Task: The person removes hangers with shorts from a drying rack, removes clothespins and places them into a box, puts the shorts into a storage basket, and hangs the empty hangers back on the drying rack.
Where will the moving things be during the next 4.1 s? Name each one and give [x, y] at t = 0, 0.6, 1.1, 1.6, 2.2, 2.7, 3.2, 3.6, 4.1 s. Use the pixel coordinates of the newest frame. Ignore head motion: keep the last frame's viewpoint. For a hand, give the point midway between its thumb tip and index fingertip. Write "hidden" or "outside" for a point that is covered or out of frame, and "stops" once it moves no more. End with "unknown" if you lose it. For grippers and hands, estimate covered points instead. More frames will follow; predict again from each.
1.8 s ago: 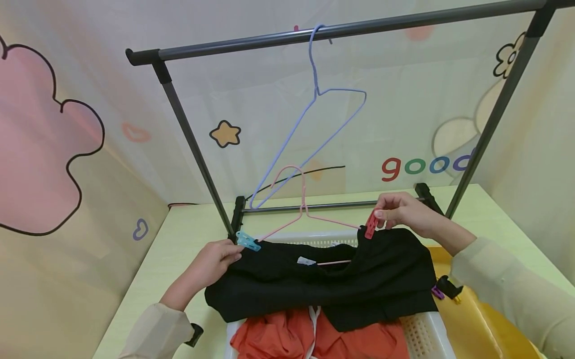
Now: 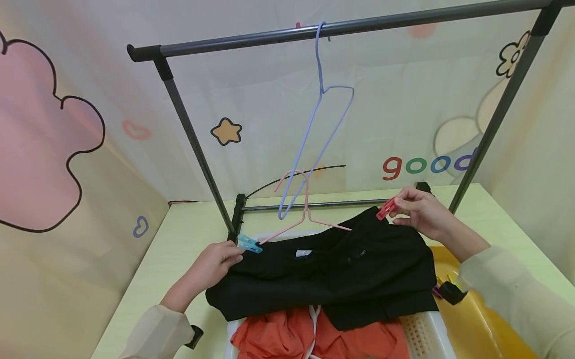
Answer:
red clothespin: [387, 209] [393, 200] [419, 202] [428, 214] [437, 235] [442, 253] [447, 278] [450, 298] [447, 311]
right hand: [391, 200] [400, 193] [420, 192] [425, 201] [427, 220] [428, 238] [430, 260] [431, 277] [427, 284]

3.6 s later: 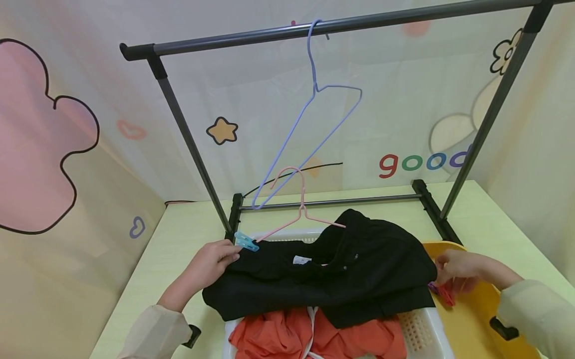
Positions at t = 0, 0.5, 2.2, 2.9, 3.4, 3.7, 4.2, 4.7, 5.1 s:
red clothespin: [446, 294] [443, 307] [443, 322] stops
light blue clothespin: [246, 241] [246, 242] [249, 241] [257, 239] [264, 237] stops
pink wire hanger: [303, 218] [303, 219] [310, 218] [318, 219] [326, 219] [331, 219] [329, 219] stops
left hand: [248, 250] [248, 250] [251, 249] [257, 247] [262, 245] [266, 245] stops
right hand: [427, 274] [424, 281] [431, 297] [425, 253] [406, 222] [384, 224] [339, 236] [300, 231] [280, 226]

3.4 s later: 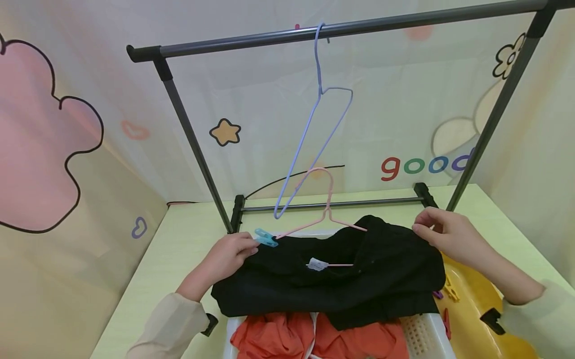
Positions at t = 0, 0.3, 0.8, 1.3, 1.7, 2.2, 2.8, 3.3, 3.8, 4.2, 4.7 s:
light blue clothespin: [266, 238] [270, 238] [271, 239] [270, 239] [270, 240] [271, 238] [272, 240] [273, 241] [273, 241] [272, 235] [279, 222]
right hand: [408, 225] [386, 227] [341, 237] [303, 232] [283, 227] [270, 226] [269, 230] [269, 229] [269, 227] [270, 219] [278, 209]

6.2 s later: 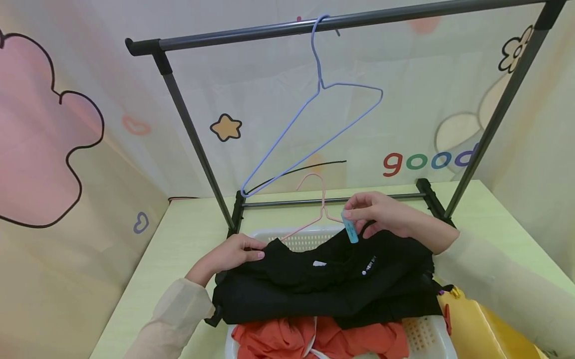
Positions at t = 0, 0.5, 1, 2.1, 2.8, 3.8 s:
light blue clothespin: [350, 229] [377, 236] [407, 251] [458, 282] [467, 295] [470, 317]
right hand: [344, 212] [369, 219] [395, 233] [445, 263] [449, 275] [448, 294]

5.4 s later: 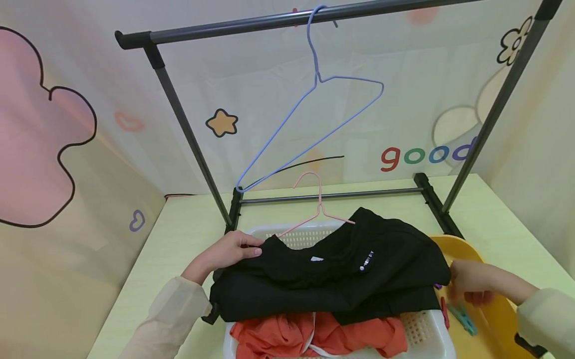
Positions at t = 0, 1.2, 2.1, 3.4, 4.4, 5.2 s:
pink wire hanger: [320, 216] [320, 217] [321, 216] [324, 217] [326, 219] [310, 226]
left hand: [269, 244] [268, 245] [267, 244] [268, 243] [284, 238] [298, 230]
right hand: [443, 288] [423, 225] [386, 204] [365, 223] [365, 228] [352, 227]

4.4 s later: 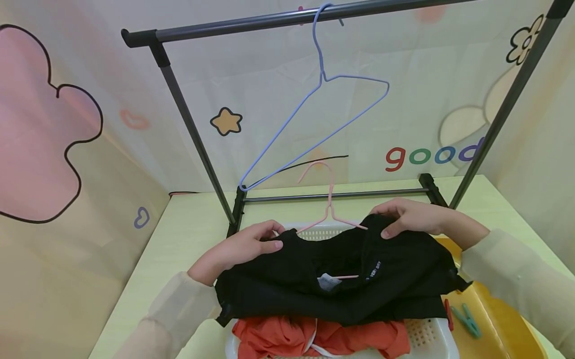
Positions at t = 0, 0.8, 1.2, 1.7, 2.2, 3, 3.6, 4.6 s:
pink wire hanger: [330, 219] [313, 226] [309, 227] [298, 224] [285, 222] [273, 215] [266, 212] [274, 220]
black shorts: [337, 279] [339, 278] [338, 278] [333, 277] [329, 272] [331, 263] [329, 263] [328, 275]
left hand: [287, 237] [301, 230] [297, 230] [285, 224] [272, 221] [261, 215] [256, 215] [263, 222]
right hand: [369, 228] [355, 227] [350, 223] [357, 234] [370, 235] [401, 225] [405, 229] [393, 247]

